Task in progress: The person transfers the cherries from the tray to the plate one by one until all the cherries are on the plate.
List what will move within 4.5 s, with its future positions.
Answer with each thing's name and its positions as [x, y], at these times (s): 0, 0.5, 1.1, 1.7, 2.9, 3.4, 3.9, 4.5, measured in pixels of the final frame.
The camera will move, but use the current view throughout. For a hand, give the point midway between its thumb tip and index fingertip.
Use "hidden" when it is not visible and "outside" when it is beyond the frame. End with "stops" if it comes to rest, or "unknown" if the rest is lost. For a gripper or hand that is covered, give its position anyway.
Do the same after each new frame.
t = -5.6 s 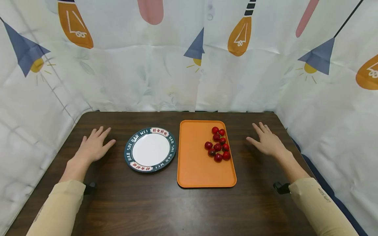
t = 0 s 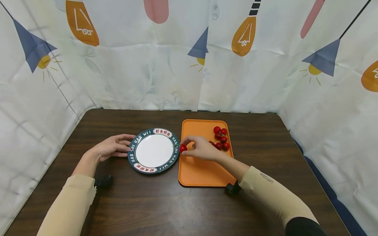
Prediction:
red cherry: [183, 149] [173, 148] [164, 147] [155, 147] [144, 149] stops
right hand: [175, 151] [165, 151] [155, 149] [146, 149] [137, 148] [146, 147] [159, 150] [180, 147]

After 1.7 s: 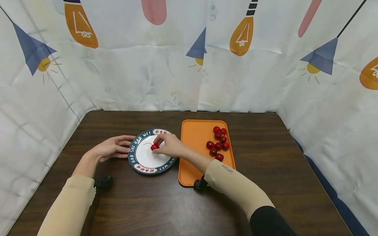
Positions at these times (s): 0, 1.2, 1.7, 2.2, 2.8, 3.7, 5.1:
red cherry: [155, 147] [144, 150] stops
right hand: [146, 150] [137, 149] [146, 148] [159, 150] [180, 147] [218, 127] [218, 130]

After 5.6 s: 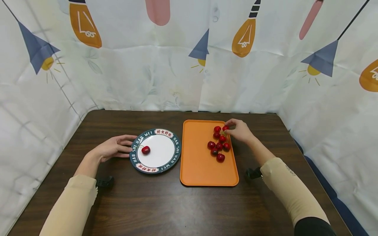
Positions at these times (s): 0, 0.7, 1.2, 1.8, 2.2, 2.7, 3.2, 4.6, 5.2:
red cherry: [226, 128] [224, 125] [220, 129] [204, 130] [192, 131] [179, 135] [169, 139] [154, 149] [155, 149]
right hand: [220, 128] [219, 126] [215, 130] [198, 132] [186, 132] [172, 136] [161, 141] [148, 148] [159, 143]

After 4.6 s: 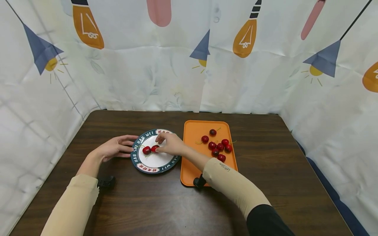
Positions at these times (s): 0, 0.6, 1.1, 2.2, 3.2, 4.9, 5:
right hand: [149, 148] [160, 143] [173, 144] [199, 132] [209, 129] [201, 131] [201, 131]

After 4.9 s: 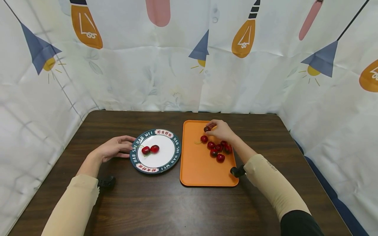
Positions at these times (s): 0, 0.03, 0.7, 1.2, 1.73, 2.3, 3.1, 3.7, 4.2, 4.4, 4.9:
dark red cherry: [207, 129] [207, 129] [194, 132] [186, 136] [177, 140] [167, 148] [156, 155] [154, 153] stops
right hand: [200, 131] [200, 131] [188, 134] [178, 138] [169, 142] [159, 151] [148, 158] [146, 156] [148, 154] [150, 152] [162, 148]

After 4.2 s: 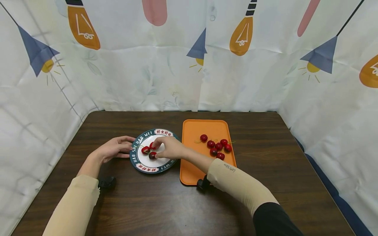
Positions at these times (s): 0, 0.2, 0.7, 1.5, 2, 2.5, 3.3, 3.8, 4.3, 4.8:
red cherry: [204, 138] [204, 138] [204, 138] [204, 138] [204, 138] [204, 138] [203, 137] [202, 136] [200, 134] [195, 134]
right hand: [147, 154] [150, 152] [161, 148] [179, 142] [189, 137] [195, 134] [197, 137] [196, 137] [193, 135] [188, 135]

